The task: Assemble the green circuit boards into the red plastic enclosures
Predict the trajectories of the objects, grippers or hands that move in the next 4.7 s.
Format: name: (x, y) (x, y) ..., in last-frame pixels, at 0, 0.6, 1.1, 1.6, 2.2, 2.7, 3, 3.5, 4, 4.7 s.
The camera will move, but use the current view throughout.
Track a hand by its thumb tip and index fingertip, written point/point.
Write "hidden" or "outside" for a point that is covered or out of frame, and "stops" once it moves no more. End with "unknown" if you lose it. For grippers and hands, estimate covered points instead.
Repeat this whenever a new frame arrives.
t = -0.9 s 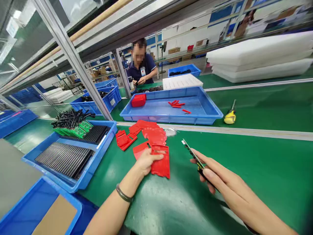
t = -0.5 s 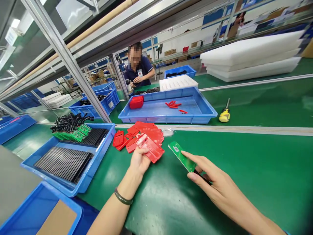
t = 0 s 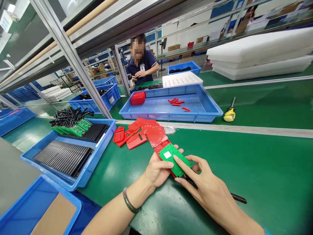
red plastic enclosure shell: (167, 155) (170, 161) (172, 163) (157, 161) stops
green circuit board with black cables: (174, 160) (172, 164) (174, 166) (159, 161) stops
left hand: (174, 166)/(170, 143) (173, 157)/(169, 144) (176, 158)/(170, 145) (159, 155)/(159, 144) (156, 155)/(157, 146) (157, 158)/(157, 149) (158, 159)/(158, 147) (160, 163)/(162, 148) (154, 155)/(158, 144) (157, 160)/(158, 147)
right hand: (180, 177)/(177, 157) (186, 165)/(182, 156) (178, 171)/(176, 178) (176, 178)/(180, 173) (175, 183)/(171, 179) (170, 179)/(173, 192) (168, 178)/(167, 195) (167, 179)/(166, 195) (175, 190)/(168, 182) (174, 172)/(174, 186)

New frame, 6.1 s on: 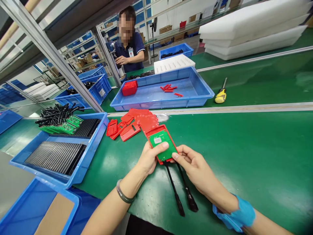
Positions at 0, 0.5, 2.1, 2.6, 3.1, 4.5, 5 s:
red plastic enclosure shell: (162, 144) (163, 139) (183, 145) (171, 145) (165, 140) (175, 148) (179, 151)
green circuit board with black cables: (163, 146) (164, 141) (182, 147) (171, 146) (165, 141) hidden hidden
left hand: (169, 146)/(169, 138) (171, 149)/(170, 147) (181, 156)/(178, 150) (174, 158)/(175, 145) (170, 151)/(171, 142) (172, 148)/(178, 145) (176, 152)/(181, 147)
right hand: (171, 153)/(171, 156) (171, 155)/(171, 151) (178, 148)/(176, 142) (145, 134)/(150, 126) (153, 123)/(157, 121) (183, 145)/(182, 133) (183, 147)/(175, 145)

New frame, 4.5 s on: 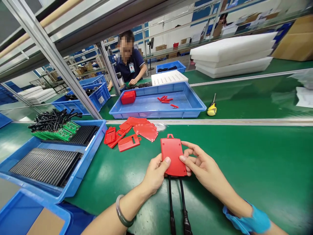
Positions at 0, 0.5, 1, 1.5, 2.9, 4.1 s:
red plastic enclosure shell: (173, 159) (178, 161) (179, 179) (169, 169) (170, 162) (286, 134)
flat red plastic cover: (173, 157) (180, 160) (184, 176) (175, 167) (176, 160) (305, 131)
left hand: (171, 158)/(176, 156) (175, 163)/(179, 157) (184, 185)/(185, 174) (179, 173)/(178, 167) (181, 188)/(182, 170) (160, 150)/(164, 148)
right hand: (181, 155)/(180, 143) (182, 158)/(173, 155) (175, 162)/(176, 172) (181, 171)/(177, 166) (181, 160)/(170, 159) (288, 148)/(292, 133)

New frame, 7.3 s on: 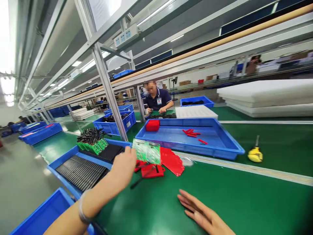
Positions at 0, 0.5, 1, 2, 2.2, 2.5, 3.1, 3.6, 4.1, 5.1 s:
green circuit board with black cables: (140, 150) (192, 199) (193, 206) (194, 207) (194, 207) (193, 205) (179, 189) (175, 185) stops
green circuit board with black cables: (154, 154) (216, 204) (217, 213) (218, 214) (217, 213) (215, 212) (195, 191) (191, 184) (186, 191) (185, 190)
small clear protective film: hidden hidden hidden hidden hidden hidden (193, 171) (185, 158) hidden hidden
left hand: (131, 159)/(133, 157) (200, 190)/(200, 191) (208, 219)/(206, 205) (208, 221)/(205, 206) (209, 221)/(205, 207) (207, 211)/(203, 205) (190, 189)/(186, 187) (187, 184)/(185, 184) (185, 185)/(183, 184) (185, 185)/(182, 183)
right hand: (201, 204)/(184, 188) (217, 191)/(207, 186) (220, 201)/(216, 197) (222, 201)/(219, 199) (221, 200)/(220, 200) (221, 200)/(220, 200) (201, 174)/(204, 183) (190, 161)/(191, 163) (179, 176)/(178, 176) (180, 177)/(178, 175)

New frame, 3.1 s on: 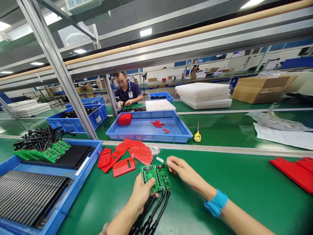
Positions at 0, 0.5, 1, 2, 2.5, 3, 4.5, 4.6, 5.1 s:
green circuit board with black cables: (149, 179) (146, 176) (145, 177) (145, 176) (145, 176) (145, 175) (143, 173) (143, 174) (152, 183)
green circuit board with black cables: (162, 177) (158, 172) (154, 179) (154, 179) (155, 178) (154, 179) (156, 167) (157, 168) (167, 177)
small clear protective film: (160, 159) (153, 148) hidden hidden hidden hidden hidden hidden hidden
left hand: (158, 177)/(155, 175) (155, 174)/(153, 173) (154, 174)/(152, 173) (154, 174)/(151, 172) (154, 174)/(151, 171) (154, 173)/(151, 171) (148, 167)/(149, 167) (149, 167)/(150, 167) (158, 180)/(162, 183)
right hand: (166, 160)/(168, 167) (158, 150)/(158, 151) (149, 167)/(148, 167) (150, 167)/(148, 166) (149, 166)/(148, 167) (150, 166)/(148, 166) (162, 152)/(162, 153) (162, 156)/(163, 165) (168, 177)/(166, 194)

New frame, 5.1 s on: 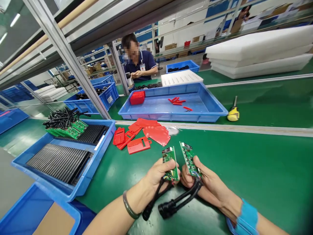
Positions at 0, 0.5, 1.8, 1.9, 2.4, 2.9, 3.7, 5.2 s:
green circuit board with black cables: (170, 164) (124, 162) (129, 163) stops
green circuit board with black cables: (190, 160) (194, 152) (172, 162) (171, 163) (176, 167) (168, 158) (160, 154) (162, 155)
red plastic enclosure shell: (138, 145) (138, 145) (165, 155) (165, 157) (173, 164) (166, 157) (156, 152) (158, 153)
left hand: (180, 164)/(184, 165) (127, 165)/(122, 149) (174, 154)/(164, 138) (174, 153)/(165, 138) (178, 158)/(174, 141) (168, 148)/(161, 137) (161, 145)/(152, 135) (164, 151)/(153, 136)
right hand: (192, 159)/(187, 176) (191, 156)/(182, 155) (173, 175)/(177, 154) (174, 177)/(176, 154) (183, 172)/(186, 183) (183, 173)/(185, 164) (177, 175)/(174, 169) (173, 166)/(172, 176)

